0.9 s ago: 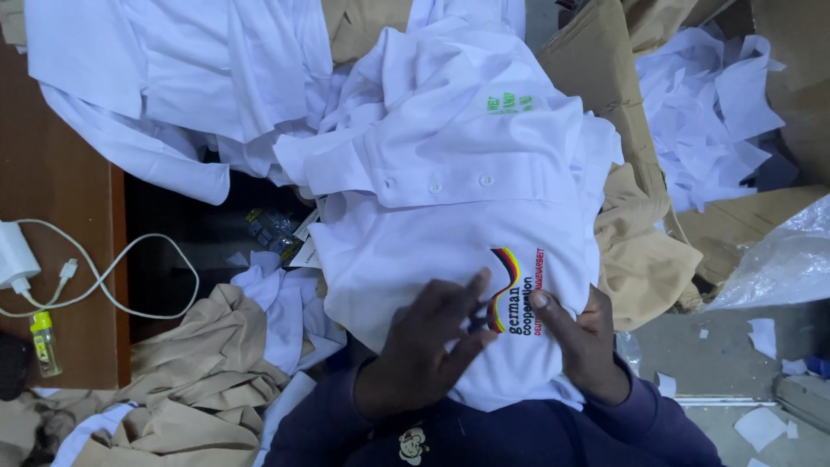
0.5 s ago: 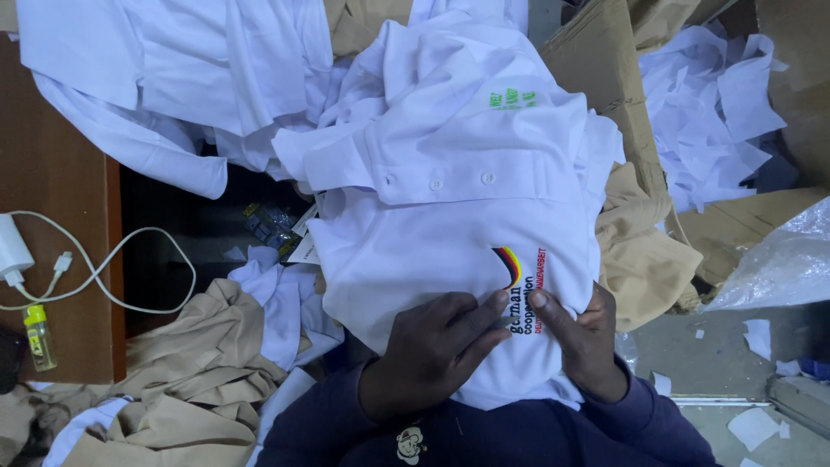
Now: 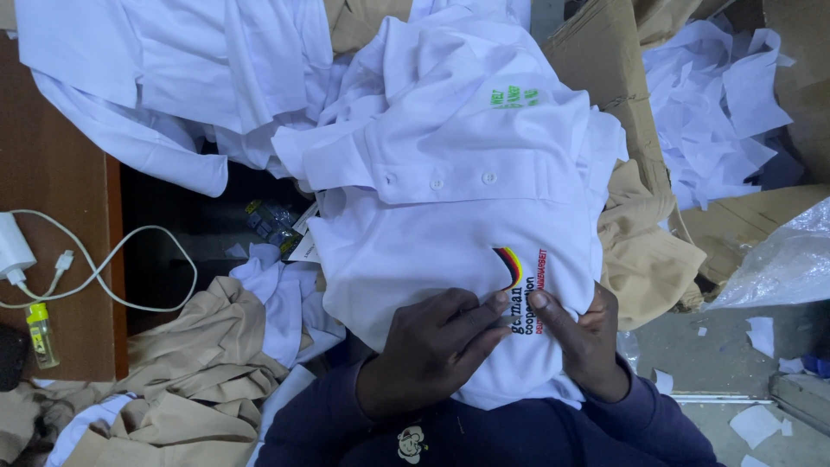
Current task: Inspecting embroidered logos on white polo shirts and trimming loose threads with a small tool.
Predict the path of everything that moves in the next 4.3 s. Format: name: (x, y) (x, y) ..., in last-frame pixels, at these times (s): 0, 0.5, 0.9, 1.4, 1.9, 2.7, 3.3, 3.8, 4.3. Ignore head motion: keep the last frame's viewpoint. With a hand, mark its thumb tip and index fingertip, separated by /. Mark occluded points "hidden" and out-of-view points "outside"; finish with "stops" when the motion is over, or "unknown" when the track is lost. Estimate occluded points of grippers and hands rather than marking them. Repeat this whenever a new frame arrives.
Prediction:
white polo shirt with German Cooperation logo: (460, 227) (461, 227) (461, 228) (461, 227) (460, 226) (461, 226) (458, 223) (542, 200) (613, 181)
left hand: (503, 329)/(507, 296) (507, 332)/(511, 300) (506, 322)/(511, 297) (503, 323)/(511, 299) (504, 321)/(508, 288) (508, 324)/(507, 292) (514, 387)/(515, 343) (380, 244)/(366, 197) (146, 209)/(103, 198)
right hand: (532, 296)/(527, 276) (532, 296)/(527, 277) (533, 296)/(527, 272) (532, 294)/(526, 279) (537, 292)/(530, 292) (535, 294)/(528, 294) (587, 289)/(552, 284) unknown

